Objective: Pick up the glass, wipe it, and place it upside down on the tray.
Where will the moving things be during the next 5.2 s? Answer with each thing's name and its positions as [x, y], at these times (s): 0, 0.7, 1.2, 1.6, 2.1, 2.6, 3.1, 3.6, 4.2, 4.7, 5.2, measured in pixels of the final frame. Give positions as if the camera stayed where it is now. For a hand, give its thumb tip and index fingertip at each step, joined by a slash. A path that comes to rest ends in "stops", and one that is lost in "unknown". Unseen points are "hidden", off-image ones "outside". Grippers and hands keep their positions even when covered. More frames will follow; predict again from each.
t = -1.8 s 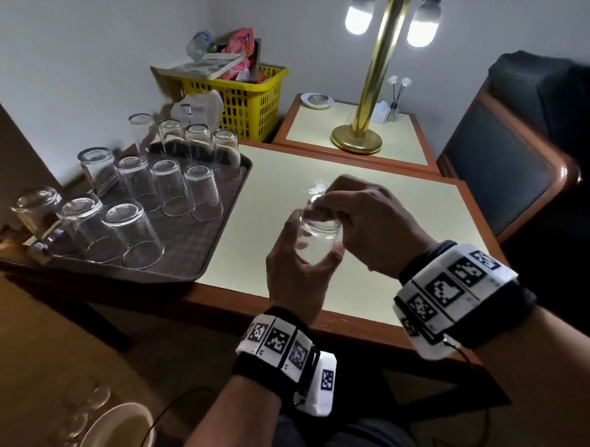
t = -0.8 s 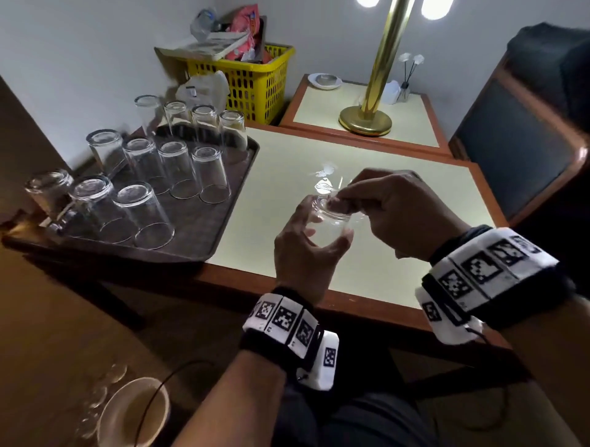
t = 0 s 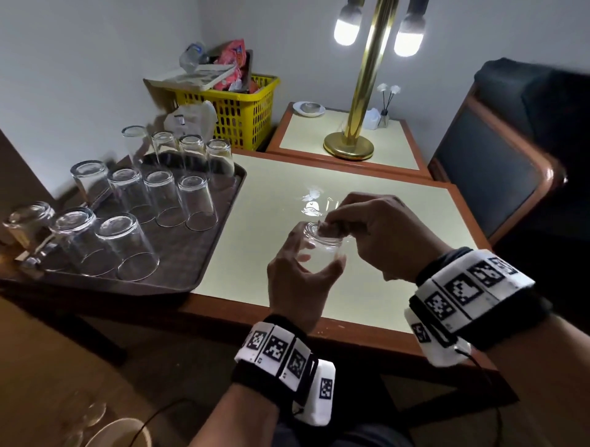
clear drinking glass: [320, 248] [271, 254] [290, 251] [293, 242] [286, 229] [278, 230] [275, 238] [287, 237] [285, 234] [271, 233] [275, 232]
left hand: [344, 252]/[312, 219] [259, 224]/[253, 236] [281, 223]/[276, 235] [289, 209]/[272, 219] [295, 205]/[273, 205] [284, 208]/[260, 195] [277, 210]/[256, 214] [293, 213]/[268, 204] [285, 206]/[266, 207] [284, 209]/[254, 208] [284, 216]/[255, 209]
right hand: [337, 224]/[319, 221] [325, 245]/[316, 236] [301, 304]/[274, 253] [318, 279]/[269, 238] [307, 283]/[272, 225] [295, 275]/[270, 226] [296, 266]/[247, 239] [303, 276]/[258, 234] [305, 262]/[261, 234] [297, 276]/[248, 233] [285, 288]/[252, 237]

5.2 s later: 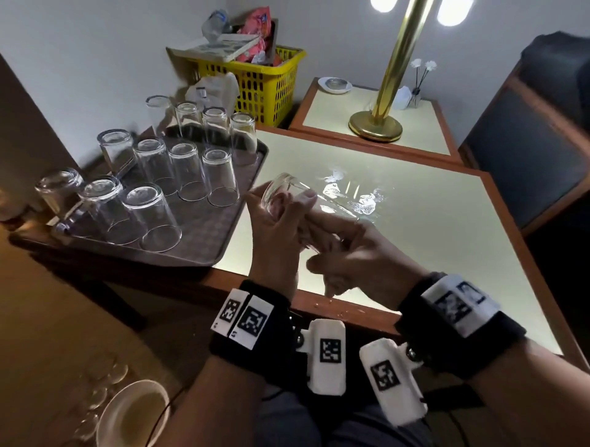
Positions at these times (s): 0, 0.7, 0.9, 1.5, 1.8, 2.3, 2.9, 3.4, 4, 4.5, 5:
clear drinking glass: [304, 210] [315, 205] [316, 200] [325, 197] [322, 198] [314, 201] [311, 213] [324, 195] [331, 208] [332, 210] [327, 226]
left hand: [316, 193]/[284, 185] [327, 179]/[295, 175] [316, 175]/[294, 182] [336, 179]/[308, 171] [332, 175]/[299, 169] [327, 180]/[304, 166] [324, 190]/[301, 181] [329, 174]/[312, 172] [339, 179]/[313, 174] [340, 193]/[319, 186] [321, 194]/[311, 209]
right hand: [310, 268]/[280, 214] [331, 252]/[293, 204] [339, 246]/[291, 197] [334, 256]/[306, 198] [343, 246]/[297, 196] [328, 257]/[302, 202] [333, 266]/[290, 211] [331, 251]/[311, 193] [346, 252]/[303, 202] [333, 261]/[316, 203] [345, 260]/[297, 222]

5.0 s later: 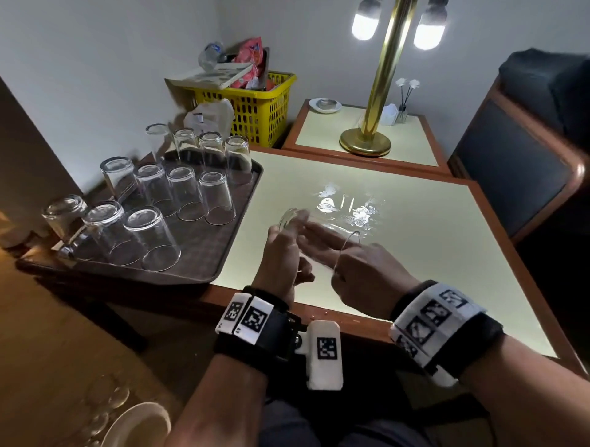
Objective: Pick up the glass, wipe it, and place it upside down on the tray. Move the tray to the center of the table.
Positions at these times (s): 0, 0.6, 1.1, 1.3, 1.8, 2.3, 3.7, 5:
clear drinking glass: [319, 240] [213, 226] [193, 237] [194, 241] [193, 245] [193, 245] [359, 176] [386, 149]
dark brown serving tray: [163, 223] [163, 223] [163, 223] [163, 223] [163, 223] [167, 218] [282, 201] [324, 188]
left hand: [310, 209]/[302, 223] [234, 207]/[198, 194] [215, 232]/[178, 211] [213, 239]/[176, 220] [69, 201]/[61, 211] [62, 248]/[42, 261] [307, 267]/[301, 275] [242, 194]/[234, 197]
right hand: [336, 271]/[288, 237] [318, 283]/[293, 272] [319, 281]/[301, 275] [320, 285]/[300, 275] [324, 287]/[302, 276] [323, 287]/[301, 276] [342, 236]/[362, 221] [402, 208]/[410, 195]

